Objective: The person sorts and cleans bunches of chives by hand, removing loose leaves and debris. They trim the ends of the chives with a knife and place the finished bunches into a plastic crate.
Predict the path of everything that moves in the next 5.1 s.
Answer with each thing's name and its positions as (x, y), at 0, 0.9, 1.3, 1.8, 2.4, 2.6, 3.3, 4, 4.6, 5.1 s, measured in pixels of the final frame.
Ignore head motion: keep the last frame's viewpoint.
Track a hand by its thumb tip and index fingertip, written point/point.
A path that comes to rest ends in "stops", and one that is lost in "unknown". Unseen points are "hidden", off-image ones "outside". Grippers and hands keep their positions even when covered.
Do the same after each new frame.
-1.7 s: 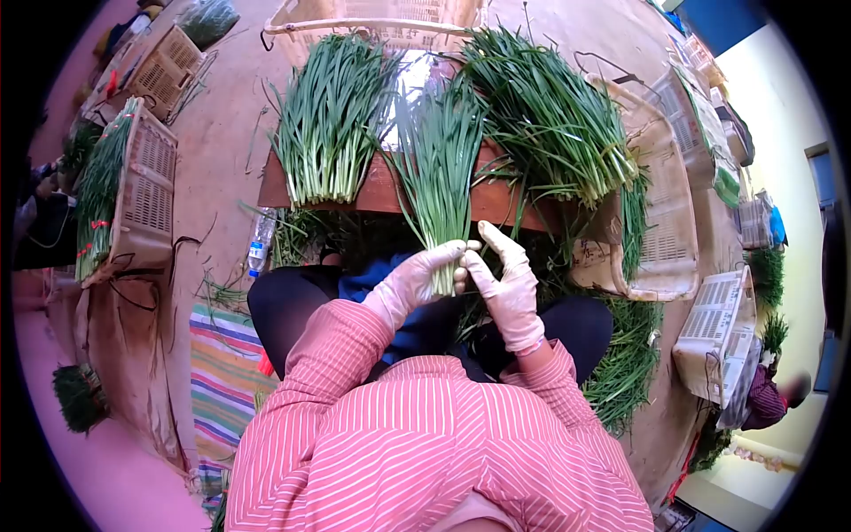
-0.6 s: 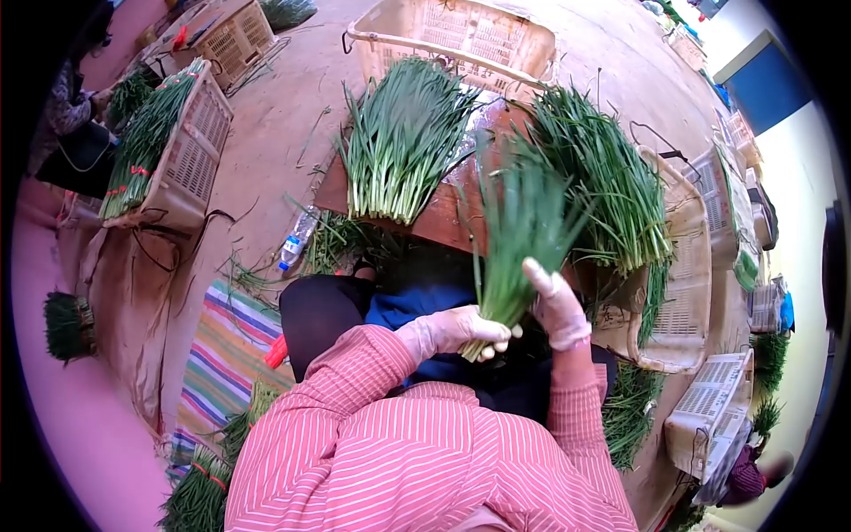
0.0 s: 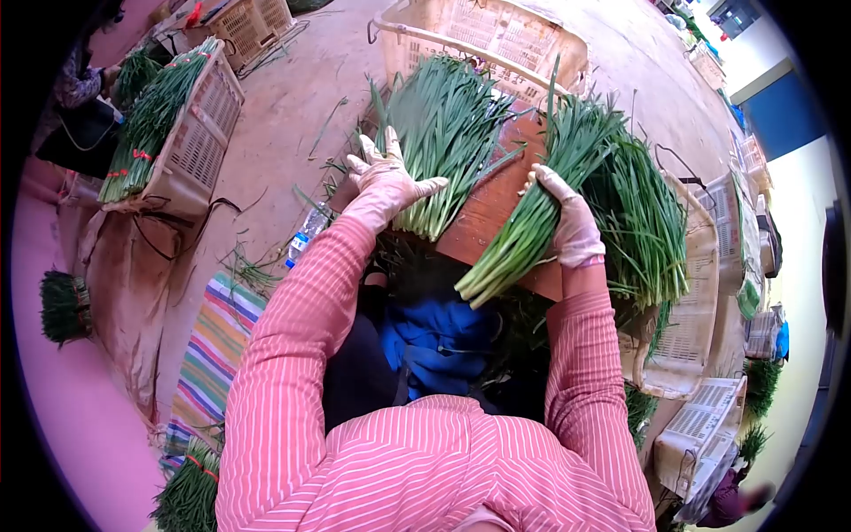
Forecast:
bunch of cleaned chives: (545, 202) (433, 137) (440, 137) (432, 142) hidden hidden hidden hidden hidden hidden
bunch of untrimmed chives: hidden hidden hidden hidden hidden hidden (593, 210) (587, 214) (570, 226) (563, 223)
large pile of unsorted chives: (636, 219) (636, 219) (636, 219) (636, 219) (626, 210) (627, 209) (664, 236) (664, 236) (667, 239) (670, 244)
left hand: (445, 185)/(384, 130) (416, 161)/(387, 131) (414, 159)/(382, 128) (408, 148)/(386, 127) (480, 163)/(470, 124) (548, 209)/(548, 178) (573, 238)/(578, 244) (587, 262)/(583, 255) (557, 256)/(557, 257) (557, 257)/(552, 257)
right hand: (546, 172)/(534, 170) (421, 114)/(466, 100) (433, 109)/(483, 93) (436, 151)/(474, 138) (666, 270)/(716, 263) (657, 271)/(692, 265) (579, 287)/(605, 253) (591, 270)/(628, 248) (615, 277)/(664, 247) (574, 298)/(612, 243)

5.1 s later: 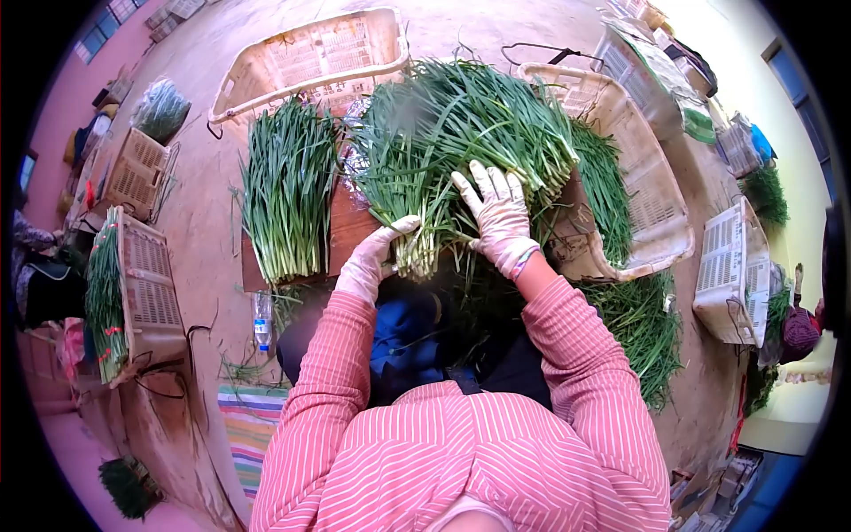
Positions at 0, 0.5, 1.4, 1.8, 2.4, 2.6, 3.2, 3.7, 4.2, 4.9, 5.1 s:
bunch of untrimmed chives: (403, 186) (398, 193) (399, 190) (398, 190) (395, 187) (403, 197) (331, 224) (388, 245) (373, 262) (402, 236) (404, 240)
left hand: (412, 220)/(418, 220) (411, 221)/(419, 221) (406, 219)/(415, 221) (407, 222)/(413, 225) (421, 221)/(430, 221) (424, 234)/(436, 238) (352, 304)/(382, 294) (414, 298)/(430, 290) (397, 306)/(421, 296) (419, 343)/(433, 322) (422, 347)/(434, 328)
right hand: (464, 243)/(457, 171) (433, 262)/(436, 181) (453, 234)/(439, 179) (440, 250)/(439, 181) (443, 202)/(422, 169) (449, 187)/(431, 150) (457, 186)/(455, 129) (404, 329)/(411, 289) (405, 348)/(422, 284) (411, 225)/(389, 210) (396, 198)/(368, 202)

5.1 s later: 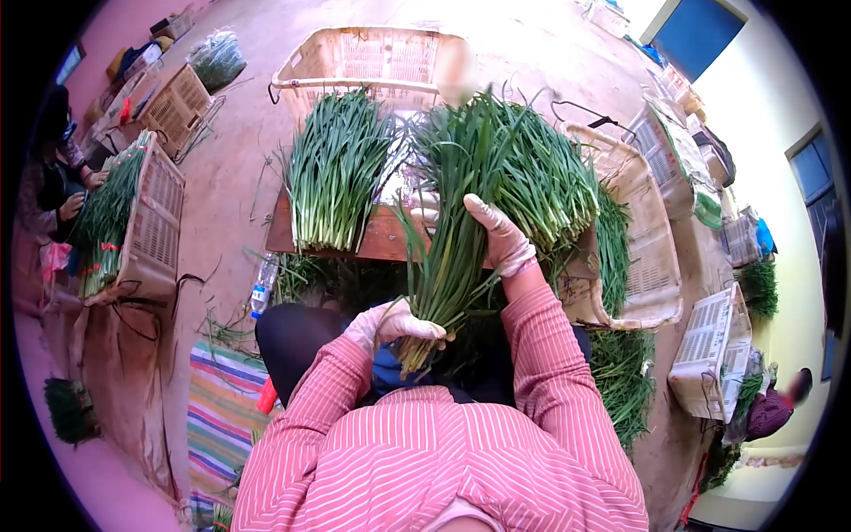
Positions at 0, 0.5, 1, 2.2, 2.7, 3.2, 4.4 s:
bunch of untrimmed chives: (456, 233) (488, 191) (558, 259) (420, 142) (339, 239) (306, 262) (287, 308)
left hand: (442, 334)/(453, 322) (450, 247)/(451, 213) (393, 215)/(415, 235) (447, 195)/(444, 165) (320, 204)/(321, 182) (234, 224)/(239, 210) (244, 293)/(238, 298)
right hand: (468, 193)/(436, 192) (486, 164)/(472, 147) (618, 207)/(607, 199) (404, 186)/(422, 134) (447, 292)/(457, 262) (506, 298)/(521, 264) (390, 377)/(366, 286)

